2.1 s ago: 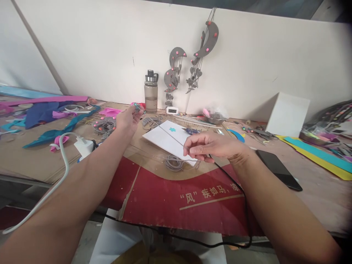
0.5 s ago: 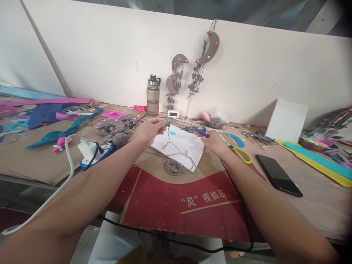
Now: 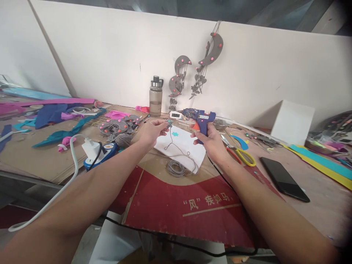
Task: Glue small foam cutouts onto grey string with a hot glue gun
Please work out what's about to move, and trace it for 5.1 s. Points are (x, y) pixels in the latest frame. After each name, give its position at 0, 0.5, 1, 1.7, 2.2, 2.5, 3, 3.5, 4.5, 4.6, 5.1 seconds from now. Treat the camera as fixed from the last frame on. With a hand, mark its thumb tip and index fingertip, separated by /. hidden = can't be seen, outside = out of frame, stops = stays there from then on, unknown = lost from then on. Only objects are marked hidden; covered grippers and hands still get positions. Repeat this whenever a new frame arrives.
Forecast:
blue hot glue gun: (202, 119) (192, 123) (191, 123) (190, 124) (191, 124) (193, 123) (198, 137) (189, 136) stops
small teal and grey foam cutout: (170, 123) (171, 122) (171, 123) (171, 122) (171, 123) (169, 122) (174, 126) (184, 129) (185, 132) stops
left hand: (170, 123)/(167, 125) (172, 123)/(169, 125) (172, 124)/(169, 125) (172, 124)/(169, 125) (172, 123)/(169, 124) (171, 123)/(167, 125) (174, 126)/(171, 128) (183, 131)/(181, 131) (188, 134)/(185, 135) (188, 134)/(185, 135) (185, 136)/(183, 137)
right hand: (195, 132)/(196, 124) (191, 138)/(190, 127) (191, 138)/(190, 126) (190, 139)/(190, 125) (190, 139)/(190, 127) (191, 137)/(192, 128) (201, 141)/(203, 143) (181, 137)/(190, 130) (190, 132)/(191, 139) (190, 132)/(191, 140) (187, 134)/(189, 140)

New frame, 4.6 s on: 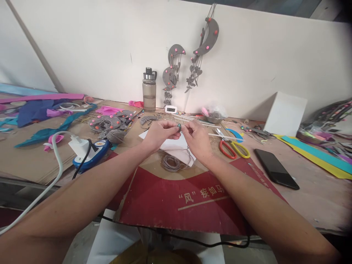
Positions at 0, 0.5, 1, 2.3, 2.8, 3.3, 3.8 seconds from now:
small teal and grey foam cutout: (179, 126) (178, 128) (180, 127) (186, 128) (191, 126) (192, 125) (188, 129)
left hand: (182, 128)/(179, 129) (179, 130)/(177, 131) (181, 130)/(180, 130) (178, 132)/(174, 133) (163, 125)/(153, 126) (166, 131)/(159, 135) (175, 131)/(172, 130)
right hand: (184, 126)/(186, 134) (182, 128)/(184, 134) (184, 127)/(182, 130) (188, 128)/(190, 133) (193, 126)/(194, 131) (195, 125)/(193, 129) (190, 131)/(189, 133)

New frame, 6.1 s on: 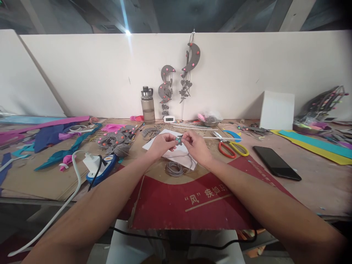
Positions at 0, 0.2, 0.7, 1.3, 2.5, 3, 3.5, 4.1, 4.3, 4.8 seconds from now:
blue hot glue gun: hidden hidden hidden hidden hidden (191, 138) (194, 123) (184, 126) stops
small teal and grey foam cutout: (179, 139) (179, 139) (179, 138) (180, 141) (175, 136) (164, 125) (163, 126) stops
left hand: (179, 142)/(176, 142) (179, 143)/(176, 141) (181, 143)/(177, 141) (180, 142)/(178, 145) (176, 136)/(171, 137) (165, 126)/(161, 128) (164, 128)/(160, 130) stops
right hand: (184, 140)/(184, 140) (184, 140)/(184, 141) (184, 139)/(183, 140) (183, 142)/(180, 141) (181, 141)/(178, 140) (194, 143)/(199, 144) (192, 134)/(195, 131) (183, 138)/(183, 134) stops

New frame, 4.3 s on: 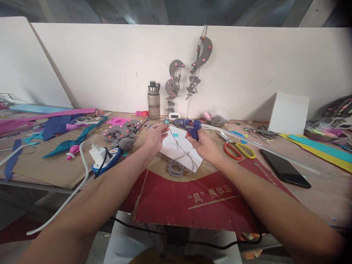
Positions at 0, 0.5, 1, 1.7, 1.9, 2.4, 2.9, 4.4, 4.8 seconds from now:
blue hot glue gun: (190, 125) (191, 125) (190, 125) (190, 125) (195, 124) (196, 136) (204, 139) hidden hidden
small teal and grey foam cutout: (167, 122) (167, 122) (168, 122) (167, 122) (167, 122) (172, 126) (179, 128) (185, 134) (183, 133)
left hand: (168, 124)/(163, 126) (170, 125)/(164, 127) (170, 125)/(164, 127) (170, 125)/(164, 127) (169, 125)/(163, 126) (175, 129)/(168, 129) (181, 132)/(174, 131) (186, 137)/(184, 138) (184, 137)/(182, 138)
right hand: (189, 137)/(188, 134) (189, 137)/(188, 133) (189, 137)/(187, 131) (188, 137)/(189, 135) (191, 134)/(193, 131) (198, 140)/(205, 141) (181, 141)/(185, 136) (188, 132)/(186, 140) (186, 136)/(186, 135)

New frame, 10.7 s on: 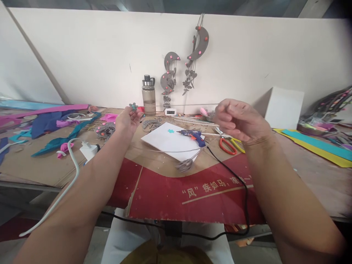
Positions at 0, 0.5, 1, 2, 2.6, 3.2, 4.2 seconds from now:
blue hot glue gun: (193, 136) (193, 136) (192, 135) (188, 118) (186, 119) stops
grey string: (184, 163) (203, 165) stops
small teal and grey foam cutout: (134, 107) (138, 109) (154, 116) (164, 119) stops
left hand: (134, 107)/(131, 109) (136, 109)/(134, 110) (154, 115)/(152, 117) (163, 119)/(160, 121) stops
right hand: (228, 109)/(221, 111) (199, 155)/(193, 160) (194, 138)/(201, 141) (185, 130)/(186, 117) (185, 132)/(184, 121) (185, 132)/(184, 118) (185, 133)/(184, 122)

